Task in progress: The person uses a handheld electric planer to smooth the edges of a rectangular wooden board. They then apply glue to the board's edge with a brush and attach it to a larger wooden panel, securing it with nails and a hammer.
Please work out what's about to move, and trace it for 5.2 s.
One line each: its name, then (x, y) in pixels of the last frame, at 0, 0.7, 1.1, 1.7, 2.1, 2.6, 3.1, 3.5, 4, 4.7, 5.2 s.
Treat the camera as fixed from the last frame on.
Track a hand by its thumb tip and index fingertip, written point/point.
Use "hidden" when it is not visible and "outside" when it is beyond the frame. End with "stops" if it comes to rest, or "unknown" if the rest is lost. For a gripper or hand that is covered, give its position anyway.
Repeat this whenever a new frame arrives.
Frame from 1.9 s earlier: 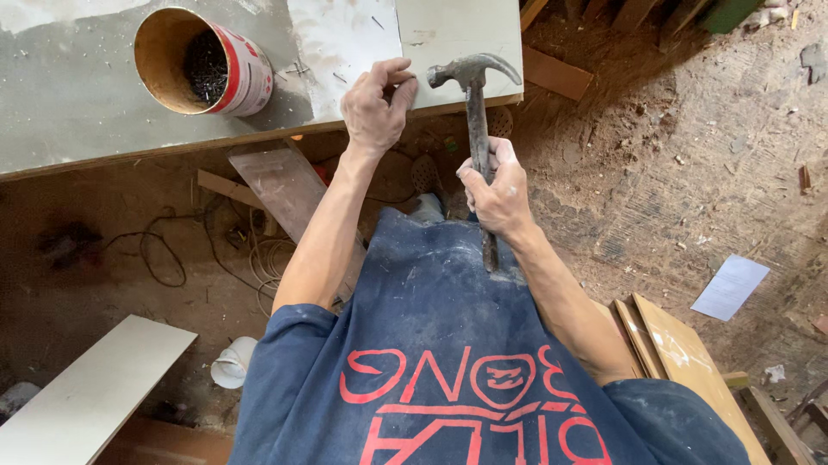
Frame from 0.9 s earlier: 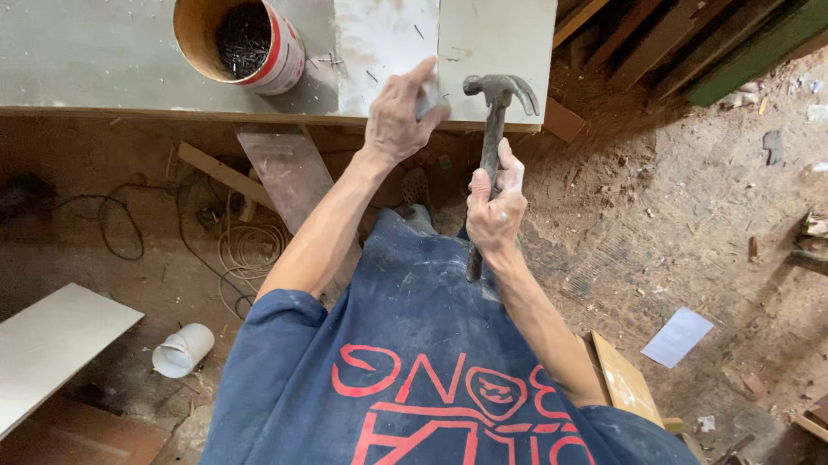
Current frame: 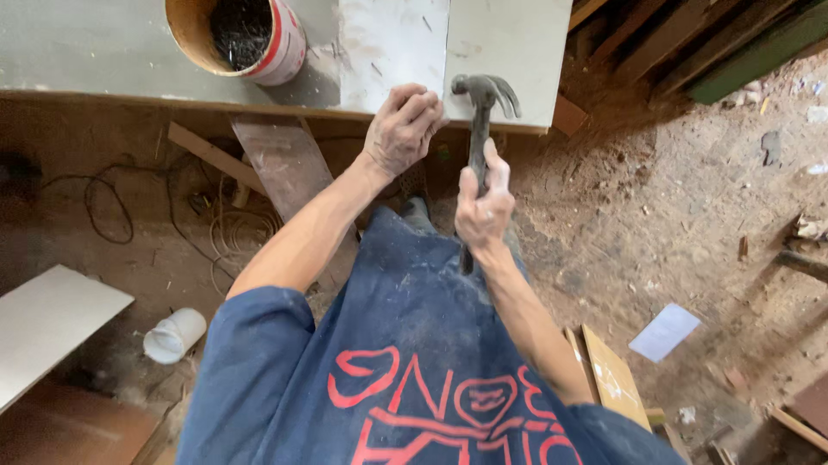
claw hammer: (477, 145) (469, 143) (486, 135) (470, 133) (516, 72) outside (487, 30) (509, 40) (491, 47) (469, 70) (444, 65)
small metal nail: hidden hidden hidden hidden hidden hidden (373, 39) (385, 64) (414, 58) (406, 74) hidden
left hand: (442, 120)/(439, 114) (438, 115)/(438, 107) (439, 113)/(436, 106) (435, 112)/(429, 106) (361, 53)/(349, 57) (364, 41)/(363, 46) (358, 36)/(355, 42) (386, 67)/(389, 59) (414, 71)/(412, 60) (416, 66)/(382, 40) (399, 73)/(362, 46)
right hand: (475, 173)/(498, 146) (470, 167)/(492, 139) (471, 160)/(488, 130) (473, 155)/(483, 121) (509, 105)/(531, 61) (531, 31)/outside (497, 59)/(491, 2) (513, 76)/(515, 19) (496, 81)/(497, 20) (497, 97)/(472, 46) (479, 87)/(444, 51)

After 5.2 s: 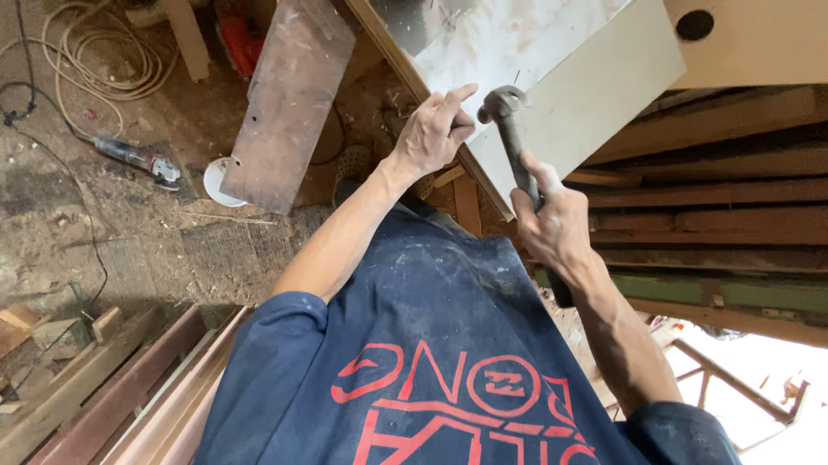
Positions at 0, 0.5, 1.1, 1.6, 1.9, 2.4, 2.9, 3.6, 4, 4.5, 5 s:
claw hammer: (516, 160) (521, 158) (525, 158) (513, 163) (500, 175) (524, 173) (492, 191) (528, 199) (573, 196) (583, 181) (565, 176)
left hand: (469, 127)/(472, 88) (470, 132)/(474, 89) (468, 122)/(472, 84) (437, 64)/(451, 46) (434, 69)/(449, 51) (437, 68)/(443, 57) (448, 75)/(447, 67) (477, 101)/(474, 81) (505, 101)/(502, 94) (497, 92)/(494, 83) (498, 104)/(495, 103)
right hand: (522, 193)/(526, 154) (522, 193)/(537, 152) (527, 198)/(538, 160) (515, 199)/(524, 168) (508, 211)/(513, 181) (502, 213)/(518, 189) (493, 221)/(500, 199) (515, 224)/(538, 204) (555, 218)/(582, 196) (568, 203)/(593, 181) (547, 192)/(574, 176)

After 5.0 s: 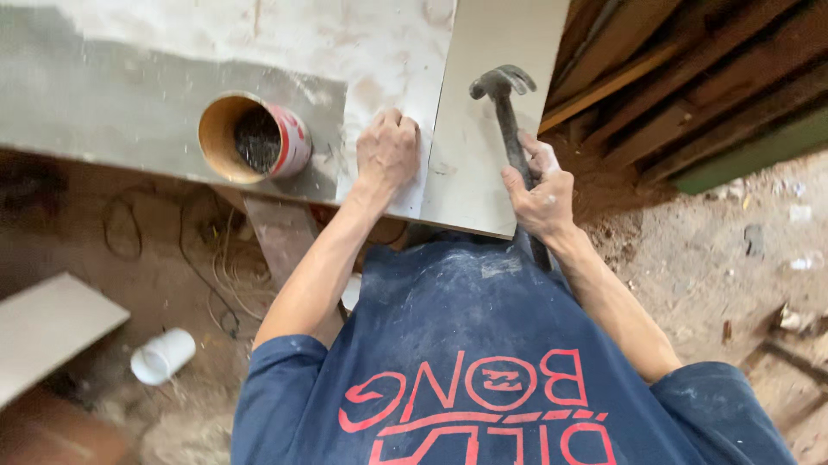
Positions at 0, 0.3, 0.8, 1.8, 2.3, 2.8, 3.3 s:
claw hammer: (512, 142) (502, 155) (522, 116) (494, 63) (484, 64) (491, 69) (497, 68)
left hand: (410, 134)/(409, 134) (417, 116)/(414, 113) (452, 11)/(452, 1) (461, 16)/outside (441, 14)/outside (438, 20)/outside (438, 23)/outside
right hand: (505, 170)/(522, 134) (493, 180)/(515, 147) (510, 140)/(533, 104) (484, 89)/(506, 55) (485, 84)/(507, 47) (479, 89)/(493, 64) (481, 99)/(498, 67)

